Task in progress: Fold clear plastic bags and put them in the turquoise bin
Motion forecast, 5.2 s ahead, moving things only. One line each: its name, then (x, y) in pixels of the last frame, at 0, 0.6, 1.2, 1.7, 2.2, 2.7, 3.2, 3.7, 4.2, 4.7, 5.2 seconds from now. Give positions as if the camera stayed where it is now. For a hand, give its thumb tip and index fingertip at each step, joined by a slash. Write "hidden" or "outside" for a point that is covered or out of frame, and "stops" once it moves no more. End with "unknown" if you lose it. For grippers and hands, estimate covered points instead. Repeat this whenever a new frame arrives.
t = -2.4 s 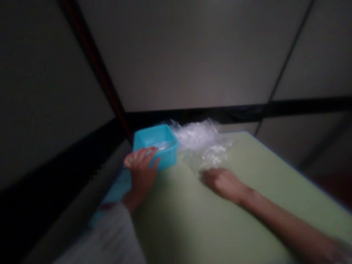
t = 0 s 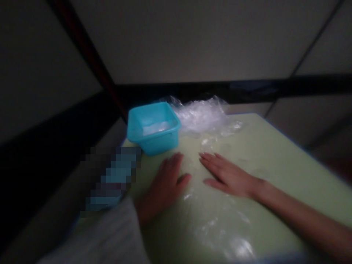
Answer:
clear plastic bag: (215, 209) (213, 210) (217, 209) (220, 207) (223, 201) (223, 203) (224, 200) (221, 196) (219, 194) (217, 199) (215, 197)
left hand: (187, 177)/(184, 158) (185, 172)/(185, 160) (195, 179)/(194, 159) (197, 191)/(198, 166) (204, 211)/(208, 173) (207, 222)/(213, 184) (207, 220)/(215, 182) (206, 215)/(216, 192) (194, 188)/(197, 191) (193, 186)/(196, 190) (203, 187)/(201, 164)
right hand: (206, 186)/(200, 161) (206, 186)/(199, 163) (207, 182)/(202, 158) (214, 173)/(207, 171) (225, 159)/(220, 157) (212, 188)/(203, 160) (215, 182)/(205, 155) (212, 177)/(212, 152) (214, 172)/(210, 148) (212, 179)/(214, 153) (203, 191)/(200, 161)

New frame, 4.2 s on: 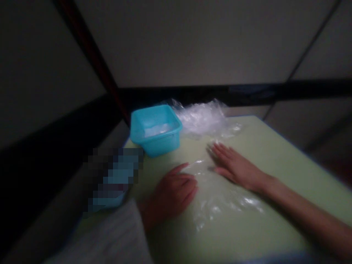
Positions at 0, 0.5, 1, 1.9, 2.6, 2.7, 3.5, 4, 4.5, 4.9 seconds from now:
clear plastic bag: (220, 194) (218, 199) (216, 197) (215, 197) (215, 196) (215, 197) (212, 197) (214, 196) (215, 191) (216, 195)
left hand: (195, 188)/(198, 192) (194, 186)/(198, 191) (204, 187)/(202, 165) unknown
right hand: (214, 173)/(211, 149) (213, 180)/(214, 154) (204, 191)/(201, 162) (217, 183)/(212, 154) (233, 166)/(226, 147) (234, 164)/(227, 147) (191, 204)/(192, 168) (223, 183)/(221, 157) (233, 174)/(232, 153) (203, 187)/(201, 158)

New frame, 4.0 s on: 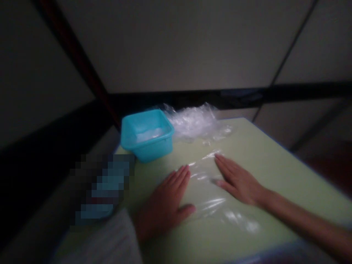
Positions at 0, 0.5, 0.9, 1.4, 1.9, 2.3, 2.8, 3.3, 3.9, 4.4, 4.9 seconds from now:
clear plastic bag: (208, 198) (209, 194) (209, 197) (208, 195) (209, 196) (208, 193) (207, 191) (205, 192) (208, 182) stops
left hand: (191, 209)/(192, 175) (190, 208)/(192, 175) (189, 209)/(191, 175) (186, 212)/(191, 176) (187, 213)/(191, 174) (182, 196)/(182, 165) (179, 198)/(180, 164) (194, 209)/(203, 191) (198, 213)/(207, 201) (208, 261)/(220, 214) outside/(221, 209)
right hand: (216, 184)/(214, 159) (226, 175)/(224, 154) (197, 190)/(194, 162) (212, 174)/(208, 154) (216, 171)/(213, 151) (217, 168)/(214, 149) (225, 210)/(219, 197) (243, 223)/(242, 233) (219, 169)/(217, 167) (213, 176)/(209, 157) (213, 173)/(210, 154)

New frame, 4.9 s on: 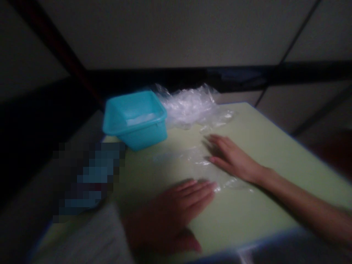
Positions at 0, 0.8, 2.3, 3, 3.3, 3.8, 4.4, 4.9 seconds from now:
clear plastic bag: (205, 169) (205, 169) (201, 193) (201, 201) (201, 202) (204, 201) (210, 201) (211, 199)
left hand: (206, 258)/(217, 197) (205, 248)/(215, 198) (217, 258)/(223, 237) (178, 178)/(187, 165) (179, 179)/(188, 168) (187, 205)/(200, 195) (180, 177)/(188, 164) (172, 167)/(176, 155)
right hand: (210, 160)/(207, 141) (215, 153)/(208, 143) (210, 184)/(193, 162) (218, 161)/(205, 154) (212, 170)/(200, 150) (218, 153)/(209, 147) (214, 165)/(203, 155) (211, 176)/(198, 158)

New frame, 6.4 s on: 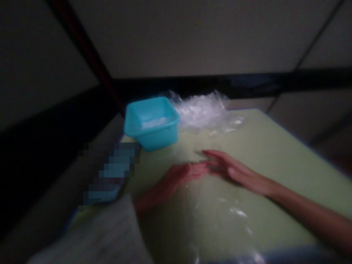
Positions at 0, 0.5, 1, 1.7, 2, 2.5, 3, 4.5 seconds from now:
clear plastic bag: (217, 205) (212, 200) (211, 196) (211, 170) (214, 164) (205, 165) stops
left hand: (192, 165)/(208, 166) (192, 166)/(212, 173) (191, 175)/(207, 177) (203, 188)/(214, 181) (195, 174)/(207, 176) (192, 164)/(205, 169) (191, 165)/(196, 162) (181, 165)/(173, 148)
right hand: (228, 172)/(208, 153) outside outside (238, 161)/(236, 168) (247, 183)/(234, 172) (222, 159)/(224, 167) (220, 161)/(225, 154) (224, 160)/(224, 150)

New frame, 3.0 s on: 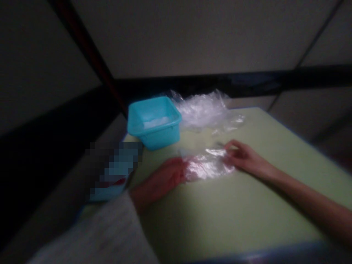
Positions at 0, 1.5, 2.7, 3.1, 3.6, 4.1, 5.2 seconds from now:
left hand: (194, 163)/(198, 160) (184, 164)/(175, 147) (204, 201)/(202, 163) (211, 222)/(213, 177) (209, 216)/(213, 175) (199, 198)/(203, 169) (191, 176)/(200, 170)
right hand: (223, 159)/(227, 152) (226, 158)/(226, 149) (220, 199)/(209, 158) (221, 204)/(209, 163) (222, 199)/(208, 163) (232, 177)/(232, 181) (235, 165)/(230, 168)

